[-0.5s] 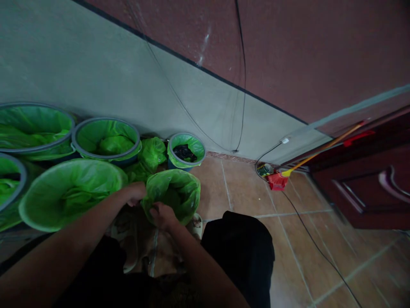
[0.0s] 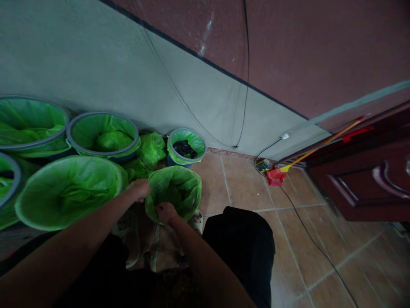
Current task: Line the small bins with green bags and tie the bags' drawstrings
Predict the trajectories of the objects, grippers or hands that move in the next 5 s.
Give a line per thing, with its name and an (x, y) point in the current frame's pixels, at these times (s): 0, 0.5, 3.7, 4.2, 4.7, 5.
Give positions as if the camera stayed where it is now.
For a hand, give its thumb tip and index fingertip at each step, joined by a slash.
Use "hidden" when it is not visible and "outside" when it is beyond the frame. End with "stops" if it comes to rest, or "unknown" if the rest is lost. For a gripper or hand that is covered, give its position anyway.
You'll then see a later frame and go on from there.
small bin with green liner: (174, 195) (173, 196) (175, 194) (182, 192) stops
left hand: (155, 194)/(147, 200) (154, 189)/(152, 193) (166, 222)/(165, 228) (155, 193)/(163, 194) (172, 223)/(176, 222) (171, 217)/(172, 221)
right hand: (157, 211)/(155, 215) (167, 214)/(163, 215) (187, 221)/(185, 223) (176, 220)/(173, 212) (192, 225)/(190, 223) (195, 219)/(192, 218)

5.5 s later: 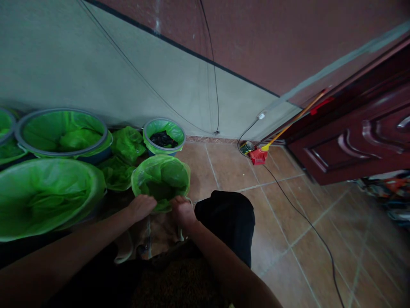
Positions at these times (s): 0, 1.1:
right hand: (174, 206)/(171, 205) (184, 203)/(180, 200)

